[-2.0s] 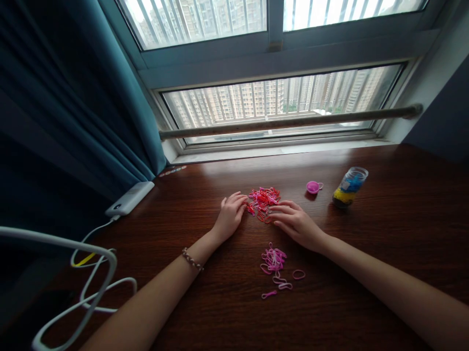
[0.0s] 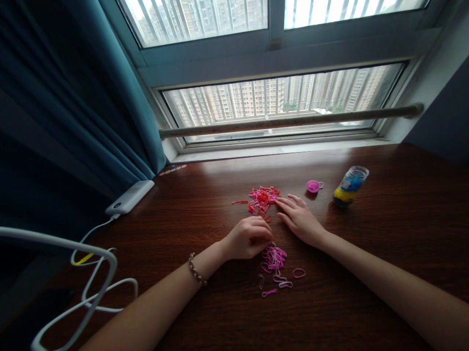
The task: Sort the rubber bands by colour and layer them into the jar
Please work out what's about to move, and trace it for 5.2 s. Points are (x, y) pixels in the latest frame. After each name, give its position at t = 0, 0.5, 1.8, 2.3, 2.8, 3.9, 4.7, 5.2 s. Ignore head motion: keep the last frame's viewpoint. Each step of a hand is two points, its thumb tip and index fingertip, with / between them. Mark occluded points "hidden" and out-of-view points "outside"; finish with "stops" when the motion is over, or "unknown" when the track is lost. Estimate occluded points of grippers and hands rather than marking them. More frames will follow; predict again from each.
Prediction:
pink rubber band: hidden hidden hidden hidden (281, 199) (270, 241) hidden hidden
left hand: (272, 243)/(274, 245) (254, 213)/(256, 211) (246, 201)/(247, 204) (264, 226)/(268, 227) (253, 212)/(257, 211) (255, 212)/(257, 211) (260, 216)/(262, 216) (278, 253)/(279, 247)
right hand: (280, 214)/(274, 202) (287, 206)/(285, 205) (276, 243)/(271, 243) (276, 214)/(272, 199) (287, 203)/(284, 202) (274, 239)/(271, 243) (278, 218)/(278, 224) (280, 201)/(270, 197)

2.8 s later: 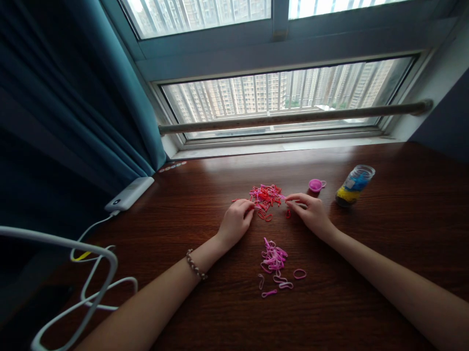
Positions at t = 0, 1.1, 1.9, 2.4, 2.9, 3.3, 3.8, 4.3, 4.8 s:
pink rubber band: (282, 198) (271, 242) hidden hidden hidden hidden hidden hidden hidden
pink rubber band: hidden hidden hidden hidden hidden (280, 193) (284, 191) (278, 236) hidden
pink rubber band: hidden hidden hidden hidden hidden hidden (252, 193) (253, 196) (272, 237)
left hand: (253, 210)/(258, 209) (255, 210)/(258, 210) (261, 215)/(262, 215) (279, 253)/(280, 247) (252, 202)/(251, 201) (252, 203)/(252, 205) (249, 197)/(252, 196) (251, 198)/(252, 198) (272, 233)/(273, 233)
right hand: (289, 202)/(286, 201) (275, 239)/(272, 243) (280, 217)/(279, 224) (281, 199)/(271, 196) (283, 199)/(274, 199) (285, 192)/(284, 191) (286, 189)/(283, 187) (282, 227)/(276, 226) (284, 203)/(283, 202)

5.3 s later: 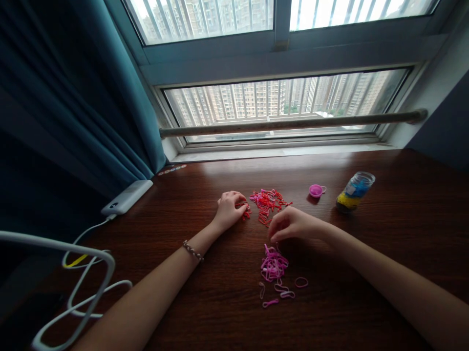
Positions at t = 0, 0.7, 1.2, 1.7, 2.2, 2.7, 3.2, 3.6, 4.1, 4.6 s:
pink rubber band: hidden hidden hidden hidden (266, 191) (271, 190) (275, 244) hidden hidden hidden
pale pink rubber band: hidden hidden hidden hidden hidden (246, 199) (248, 198) (273, 228) hidden hidden
left hand: (246, 204)/(246, 202) (244, 197)/(243, 198) (245, 198)/(243, 197) (246, 199)/(245, 194) (245, 198)/(247, 195) (245, 199)/(246, 197) (246, 198)/(246, 197) (271, 227)/(274, 225) (249, 203)/(254, 201) (243, 203)/(252, 201)
right hand: (274, 238)/(271, 235) (270, 203)/(258, 204) (266, 207)/(254, 205) (270, 197)/(264, 194) (272, 192)/(272, 188) (272, 189)/(270, 190) (277, 235)/(272, 235) (272, 194)/(265, 191) (275, 188)/(271, 191) (275, 188)/(274, 192)

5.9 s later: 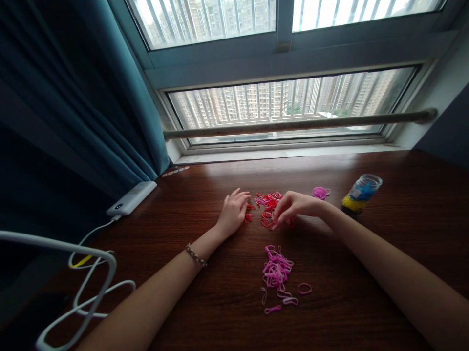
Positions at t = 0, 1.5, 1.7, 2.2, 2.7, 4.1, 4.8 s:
pink rubber band: hidden (284, 240) (289, 248) hidden hidden hidden hidden
left hand: (248, 204)/(255, 198) (265, 220)/(266, 218) (284, 262)/(286, 263) (252, 208)/(259, 197) (251, 208)/(258, 206) (276, 248)/(278, 246) (259, 211)/(265, 204)
right hand: (277, 216)/(273, 216) (286, 229)/(283, 230) (290, 242)/(285, 245) (284, 190)/(275, 185) (283, 195)/(279, 189) (281, 196)/(272, 197) (282, 198)/(274, 200)

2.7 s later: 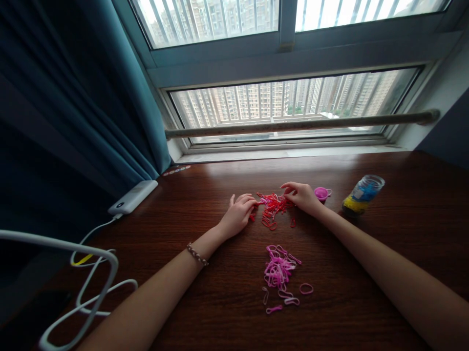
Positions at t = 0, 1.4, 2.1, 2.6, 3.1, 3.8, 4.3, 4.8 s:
left hand: (252, 208)/(260, 206) (278, 249)/(280, 246) (261, 211)/(267, 204) (259, 209)/(264, 202) (253, 205)/(254, 203) (276, 251)/(278, 253) (251, 206)/(257, 201) (255, 209)/(262, 203)
right hand: (285, 196)/(281, 189) (283, 196)/(274, 197) (284, 198)/(276, 200) (285, 190)/(281, 189) (281, 202)/(280, 200) (282, 194)/(281, 189) (269, 205)/(262, 203) (274, 194)/(266, 197)

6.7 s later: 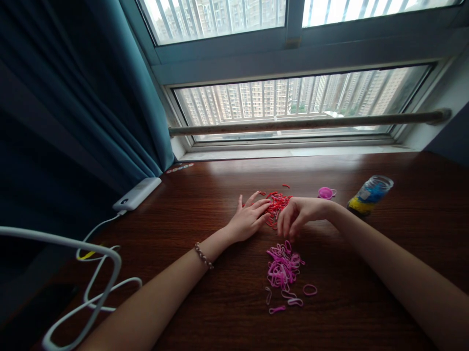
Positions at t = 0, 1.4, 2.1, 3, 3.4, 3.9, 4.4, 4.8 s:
pale pink rubber band: hidden hidden hidden hidden hidden (274, 191) (277, 226) hidden
left hand: (270, 215)/(276, 205) (292, 260)/(296, 259) (270, 216)/(272, 200) (270, 216)/(274, 204) (270, 217)/(276, 206) (258, 205)/(263, 199) (263, 211)/(265, 209) (284, 255)/(289, 257)
right hand: (291, 231)/(284, 232) (290, 191)/(287, 187) (285, 200)/(287, 199) (284, 201)/(273, 204) (286, 200)/(272, 202) (287, 196)/(276, 197) (284, 223)/(277, 227) (283, 201)/(270, 195)

